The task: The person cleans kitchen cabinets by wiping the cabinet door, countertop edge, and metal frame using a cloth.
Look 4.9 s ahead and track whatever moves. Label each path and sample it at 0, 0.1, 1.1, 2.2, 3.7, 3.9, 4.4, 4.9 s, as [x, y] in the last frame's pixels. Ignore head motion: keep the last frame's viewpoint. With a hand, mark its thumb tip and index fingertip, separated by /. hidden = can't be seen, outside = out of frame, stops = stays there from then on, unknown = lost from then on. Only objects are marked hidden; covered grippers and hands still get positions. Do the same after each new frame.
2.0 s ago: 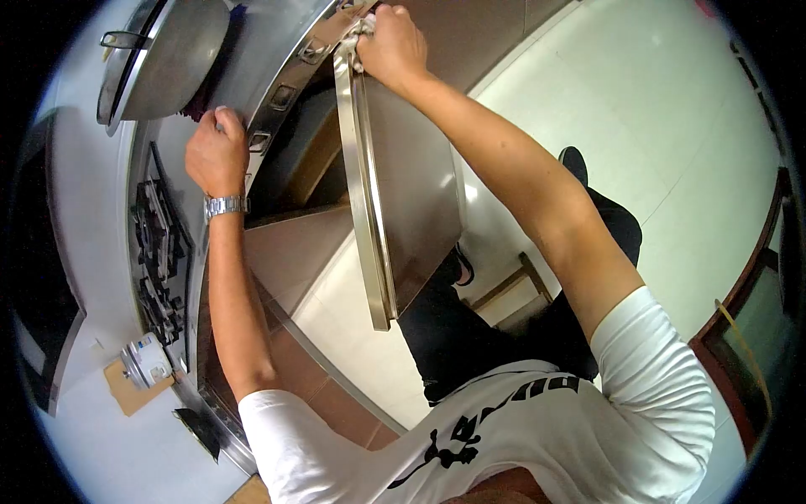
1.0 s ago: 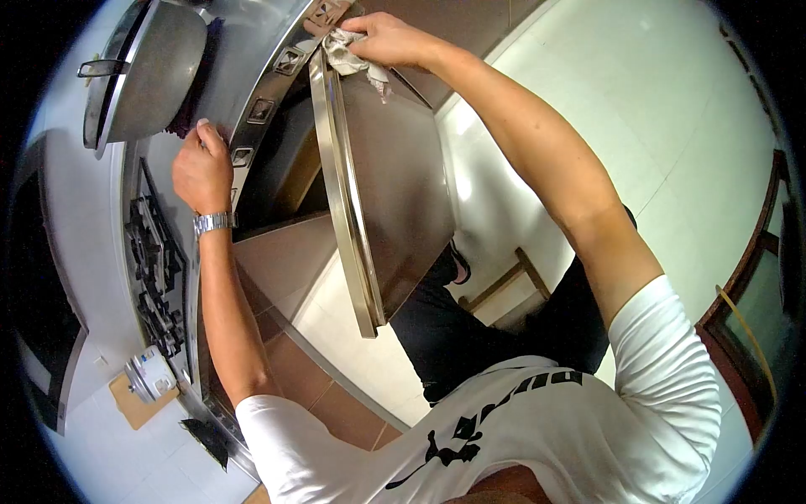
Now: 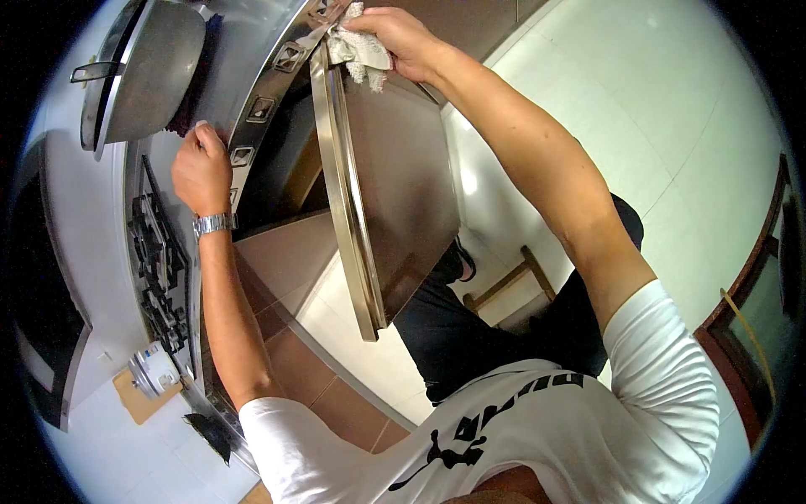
white cleaning cloth: [358, 49] [358, 49] [380, 258] [382, 296] [420, 266] [420, 232] [418, 207] [371, 199]
right hand: [339, 22]/[336, 34] [339, 25]/[336, 35] [387, 252]/[375, 251] [391, 298]/[380, 299] [438, 259]/[427, 261] [441, 230]/[433, 234] [432, 195]/[423, 211] [381, 159]/[357, 165]

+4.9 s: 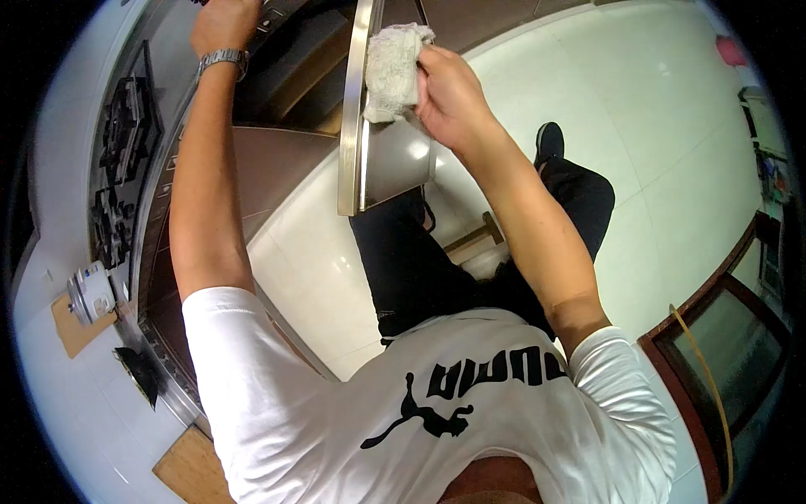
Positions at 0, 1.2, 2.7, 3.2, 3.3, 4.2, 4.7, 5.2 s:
white cleaning cloth: [393, 73] [383, 153] [400, 48] outside outside [394, 68] [386, 146] [391, 133]
right hand: [417, 40]/[391, 41] [395, 145]/[391, 164] [405, 65]/[399, 72] outside outside [395, 78]/[392, 92] [394, 157]/[387, 170] [385, 155]/[375, 171]

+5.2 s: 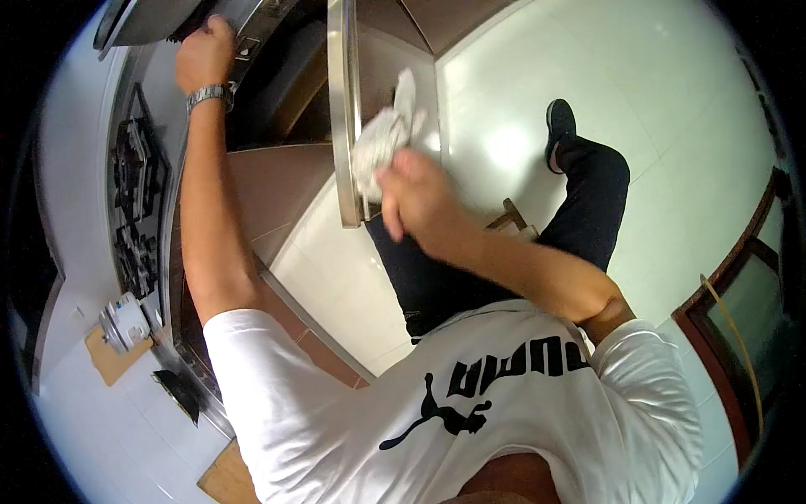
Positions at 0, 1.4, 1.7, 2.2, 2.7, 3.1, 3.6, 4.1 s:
white cleaning cloth: [383, 141] [372, 127] [380, 170] [377, 110] [385, 199] [437, 180] [505, 166] [499, 169]
brown cabinet door with metal trim: [383, 94] [383, 94] [383, 94] [383, 94] [383, 94] [383, 94] [416, 104] [418, 97]
left hand: [215, 18]/[211, 35] [213, 18]/[207, 36] [211, 19]/[208, 36] [215, 16]/[209, 36] [210, 20]/[200, 35] [259, 69]/[266, 105] [350, 157]/[337, 156] [356, 143]/[352, 148]
right hand: [380, 165]/[374, 182] [381, 118]/[370, 129] [389, 177]/[391, 192] [384, 119]/[388, 137] [393, 209]/[394, 224] [453, 184]/[435, 186] [513, 167]/[506, 173] [507, 168]/[500, 170]

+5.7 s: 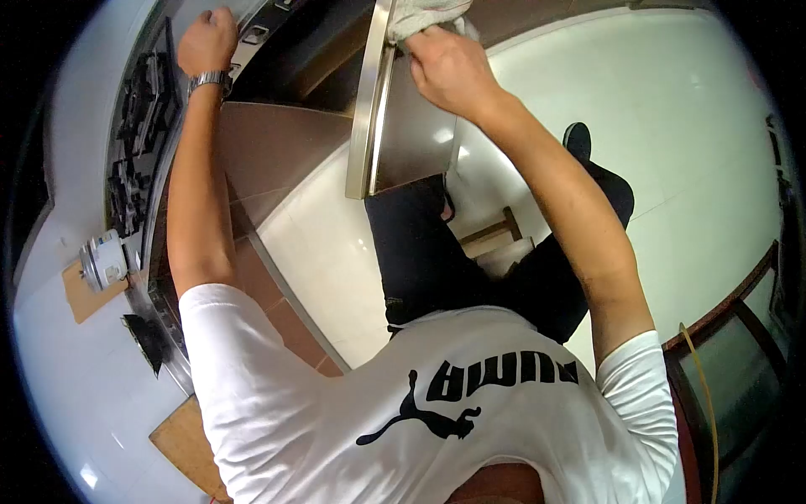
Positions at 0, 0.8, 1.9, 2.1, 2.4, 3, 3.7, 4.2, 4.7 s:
white cleaning cloth: [426, 16] [400, 202] [588, 209] [578, 150] [626, 146] [672, 182] [593, 222] [576, 224] [559, 229]
brown cabinet door with metal trim: [405, 111] [405, 105] [494, 99] [491, 76] [506, 72] [520, 64] [517, 52] stops
left hand: [221, 10]/[208, 11] [213, 12]/[212, 22] [542, 77]/[503, 92] [559, 68]/[513, 79] [587, 63]/[536, 73] [603, 80]/[564, 82] [584, 199]/[584, 191] [587, 179]/[581, 159] [554, 237]/[546, 201]
right hand: [417, 65]/[415, 57] [409, 213]/[415, 217] [614, 200]/[615, 179] [584, 151]/[584, 136] [654, 132]/[638, 137] [719, 190]/[716, 171] [621, 207]/[610, 187] [562, 245]/[550, 223] [574, 242]/[565, 220]

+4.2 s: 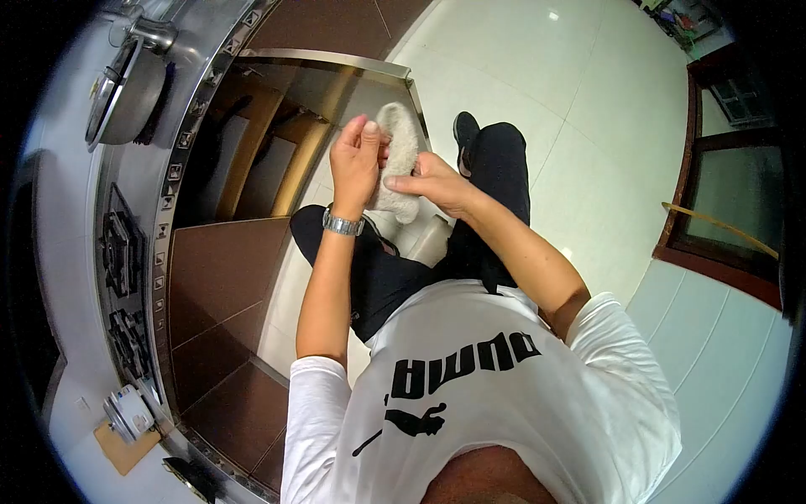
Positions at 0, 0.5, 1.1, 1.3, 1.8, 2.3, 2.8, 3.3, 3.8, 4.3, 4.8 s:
white cleaning cloth: [398, 157] [402, 174] [409, 178] [449, 116] [414, 97] [427, 127] [427, 104] [435, 143] [435, 154] [429, 145] [422, 109]
left hand: [366, 124]/[372, 119] [400, 181]/[387, 166] [380, 176]/[389, 184] [346, 178]/[331, 178] [335, 186]/[325, 195] [338, 183]/[326, 194] [338, 183]/[327, 193] [347, 178]/[333, 185] [330, 194]/[313, 214] [341, 185]/[329, 193] [342, 186]/[330, 194]
right hand: [397, 177]/[386, 172] [413, 172]/[402, 166] [411, 183]/[411, 163] [438, 137]/[461, 105] [408, 114]/[424, 93] [428, 144]/[439, 124] [420, 129]/[435, 97] [430, 159]/[439, 140] [427, 163]/[439, 155] [421, 154]/[438, 139] [419, 132]/[432, 99]

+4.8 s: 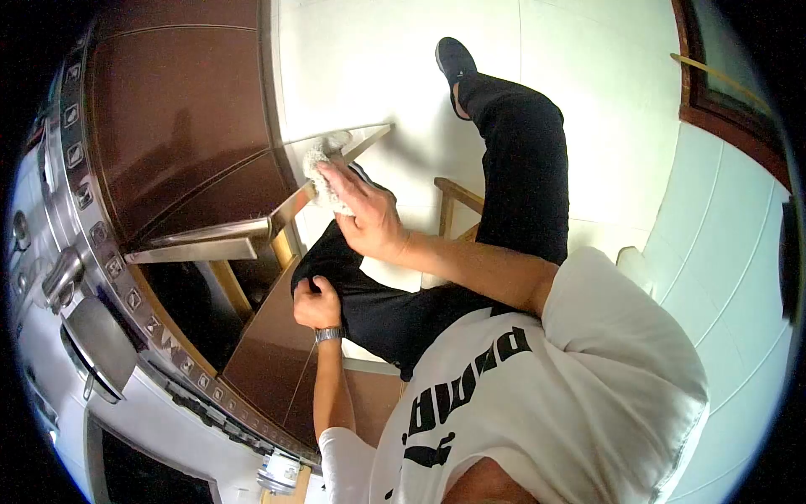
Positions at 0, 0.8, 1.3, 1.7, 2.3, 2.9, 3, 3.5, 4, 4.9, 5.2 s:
white cleaning cloth: [326, 179] [385, 137] [375, 140] [391, 129] [365, 121] [353, 132] [326, 136] [347, 135] [179, 244] [338, 169] [347, 174]
brown cabinet door with metal trim: [252, 199] [252, 199] [252, 199] [252, 199] [252, 199] [264, 204] [263, 208] [262, 214] [265, 237] [241, 455] [241, 459]
left hand: [315, 275]/[310, 286] [312, 274]/[306, 280] [313, 274]/[306, 279] [318, 268]/[310, 277] [315, 300]/[315, 315] [316, 288]/[316, 305] [316, 288]/[316, 305] [318, 281]/[318, 298] [320, 271]/[319, 288] [318, 233]/[304, 246] [300, 212]/[304, 224]
right hand: [344, 205]/[327, 160] [382, 152]/[388, 132] [373, 161]/[379, 138] [390, 140]/[389, 129] [388, 118]/[372, 123] [361, 130]/[349, 132] [339, 132]/[319, 137] [354, 137]/[344, 136] [243, 214]/[204, 240] [350, 180]/[323, 166] [355, 180]/[321, 163]

